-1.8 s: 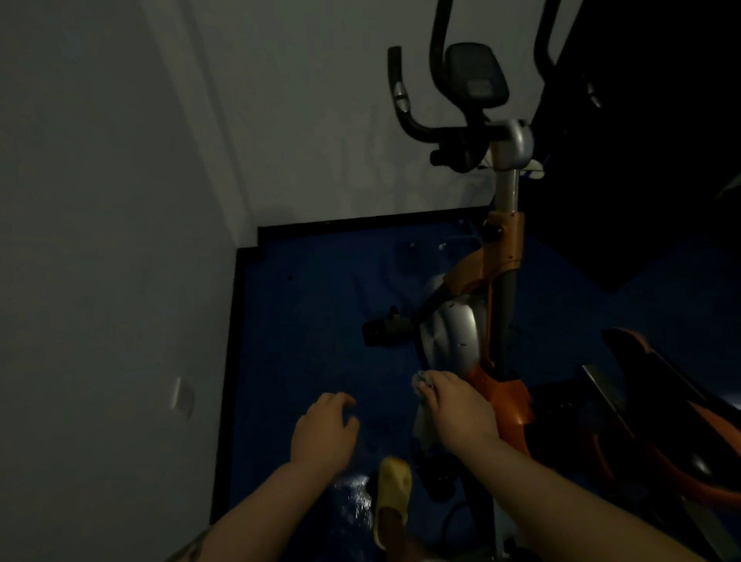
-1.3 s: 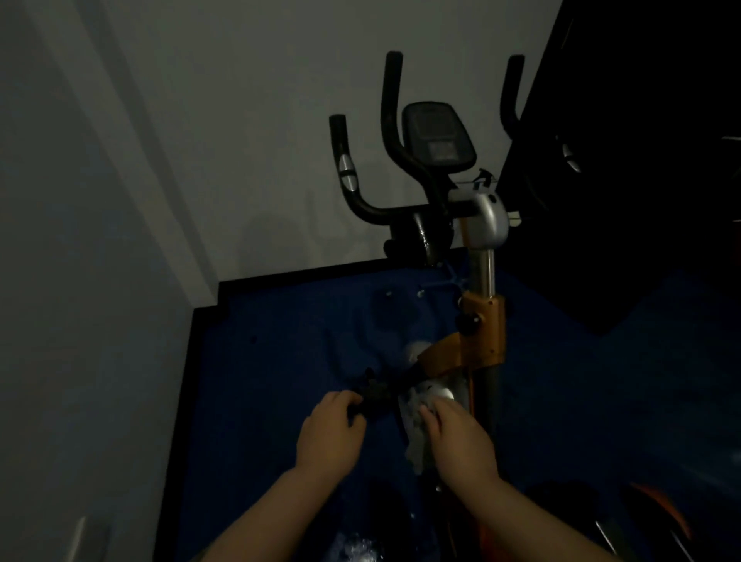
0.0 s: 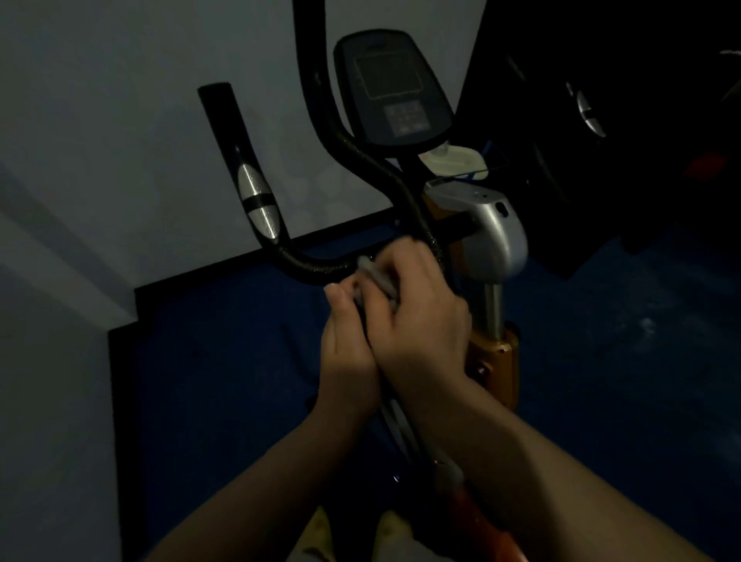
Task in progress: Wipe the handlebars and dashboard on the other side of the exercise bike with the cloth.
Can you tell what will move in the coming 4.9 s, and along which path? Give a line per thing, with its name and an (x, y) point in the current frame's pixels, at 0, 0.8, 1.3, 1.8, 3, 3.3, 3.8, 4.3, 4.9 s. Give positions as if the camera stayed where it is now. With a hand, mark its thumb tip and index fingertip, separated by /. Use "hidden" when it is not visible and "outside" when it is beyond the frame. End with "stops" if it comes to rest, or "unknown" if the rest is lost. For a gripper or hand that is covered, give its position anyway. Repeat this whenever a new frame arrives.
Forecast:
grey cleaning cloth: (375, 280) (378, 300) (430, 278) (394, 296) (434, 302) (517, 269) (431, 211) (458, 272) (421, 211)
left hand: (341, 287)/(395, 276) (350, 291)/(387, 283) (362, 274)/(395, 278) (361, 276)/(388, 283) (358, 281)/(385, 283) (397, 277)/(393, 282) (380, 254)/(385, 252) (381, 255)/(387, 251) (386, 257)/(392, 258)
right hand: (361, 273)/(371, 277) (379, 310)/(377, 296) (417, 249)/(431, 254) (387, 237)/(402, 265) (429, 282)/(435, 279) (526, 243)/(524, 241) (433, 211)/(430, 221) (429, 266)/(438, 272) (401, 189)/(420, 193)

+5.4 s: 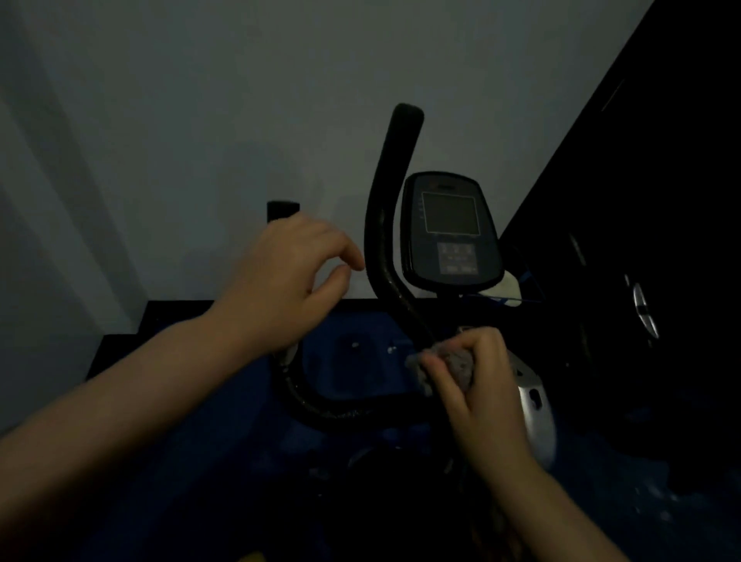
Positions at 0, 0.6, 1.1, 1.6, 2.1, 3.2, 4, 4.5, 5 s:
grey cleaning cloth: (446, 367) (386, 271) (395, 285) (384, 260) (384, 205) (428, 146) (372, 229) (394, 220) (399, 237)
left hand: (345, 265)/(355, 268) (334, 238)/(337, 242) (333, 233)/(338, 238) (330, 234)/(334, 240) (329, 234)/(335, 241) stops
right hand: (423, 355)/(442, 358) (360, 258)/(381, 253) (366, 289)/(395, 276) (359, 255)/(383, 250) (367, 192)/(384, 194) (429, 109)/(436, 125) (378, 230)/(363, 219) (384, 217)/(370, 198) (370, 242)/(375, 220)

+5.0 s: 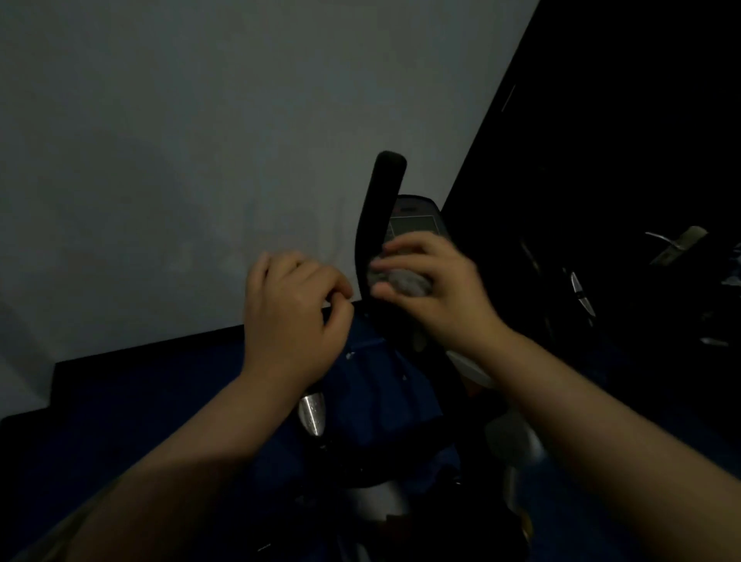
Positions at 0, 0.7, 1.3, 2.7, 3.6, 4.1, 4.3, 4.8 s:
grey cleaning cloth: (402, 279) (394, 321) (448, 339) (495, 415) (397, 459) (296, 445) (318, 448) (296, 357)
left hand: (336, 291)/(342, 299) (333, 291)/(337, 301) (358, 279)/(365, 277) (440, 432)/(439, 391) (324, 456)/(319, 397) (296, 371)/(299, 329) (275, 334)/(293, 301) (254, 286)/(282, 256)
right hand: (375, 288)/(373, 264) (395, 326)/(395, 314) (444, 344)/(442, 329) (493, 420)/(481, 399) (383, 489)/(358, 435) (295, 407)/(317, 407) (307, 441)/(334, 379) (278, 349)/(303, 343)

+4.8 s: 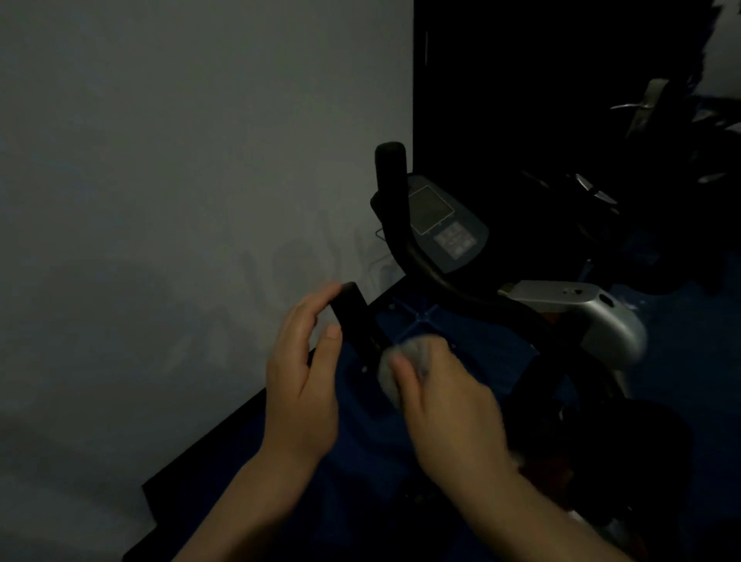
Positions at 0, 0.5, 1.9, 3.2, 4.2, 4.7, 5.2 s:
grey cleaning cloth: (402, 365) (374, 323) (449, 417) (517, 406) (512, 415) (536, 367) (432, 393)
left hand: (333, 321)/(343, 283) (306, 327)/(305, 281) (410, 316)/(384, 339) (441, 380)/(417, 389) (442, 378)/(417, 387) (441, 379)/(417, 387) (383, 350)/(406, 336)
right hand: (389, 365)/(395, 351) (365, 299)/(348, 269) (465, 434)/(451, 370) (497, 407)/(506, 414) (510, 392)/(509, 403) (524, 369)/(565, 386) (438, 378)/(452, 369)

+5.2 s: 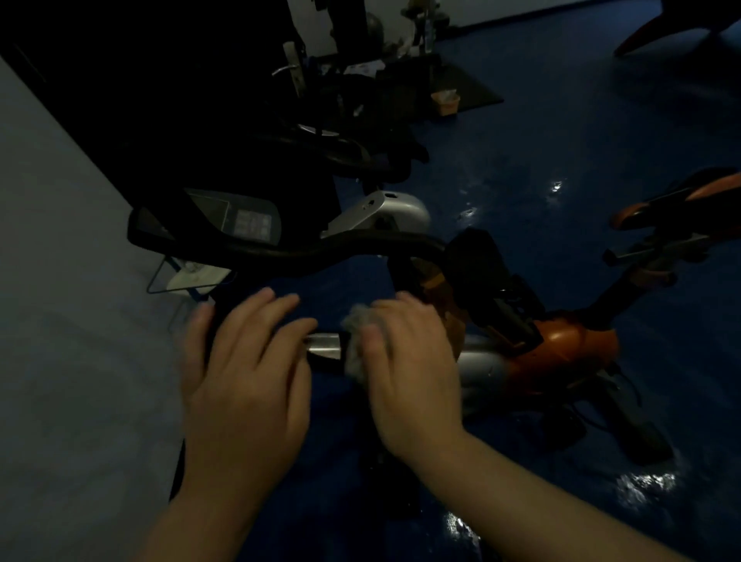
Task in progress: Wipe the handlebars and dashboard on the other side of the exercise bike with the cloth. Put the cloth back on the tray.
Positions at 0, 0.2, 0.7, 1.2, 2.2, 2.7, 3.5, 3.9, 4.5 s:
grey cleaning cloth: (359, 338) (351, 352) (376, 363) (388, 350) (396, 263) (398, 298) (627, 440) outside outside
left hand: (292, 345)/(299, 317) (250, 333)/(257, 291) (207, 332)/(216, 284) (224, 348)/(229, 282) (332, 325)/(333, 337) (335, 331)/(334, 333) (574, 456)/(563, 403) outside outside
right hand: (359, 318)/(353, 311) (347, 341)/(347, 324) (231, 305)/(237, 316) (250, 338)/(261, 322) (387, 285)/(414, 264) (404, 284)/(417, 289) (626, 446)/(619, 415) outside outside

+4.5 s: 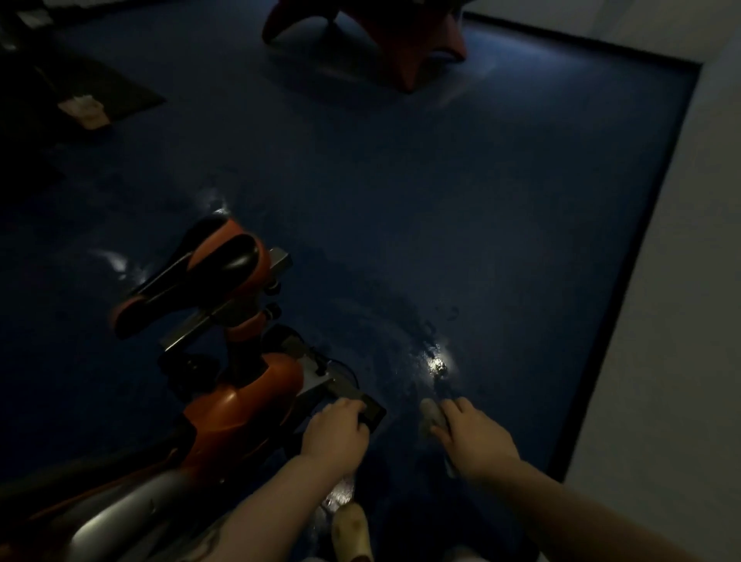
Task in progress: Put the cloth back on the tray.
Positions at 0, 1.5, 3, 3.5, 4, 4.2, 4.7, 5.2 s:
grey cleaning cloth: (433, 417) (360, 166) (99, 180) (8, 227) outside outside outside outside
left hand: (362, 420)/(363, 402) (337, 181)/(330, 183) (122, 207)/(118, 219) (33, 240)/(29, 256) outside outside outside outside
right hand: (433, 432)/(436, 411) (374, 169)/(361, 162) (95, 175)/(95, 185) (2, 223)/(2, 234) outside outside outside outside

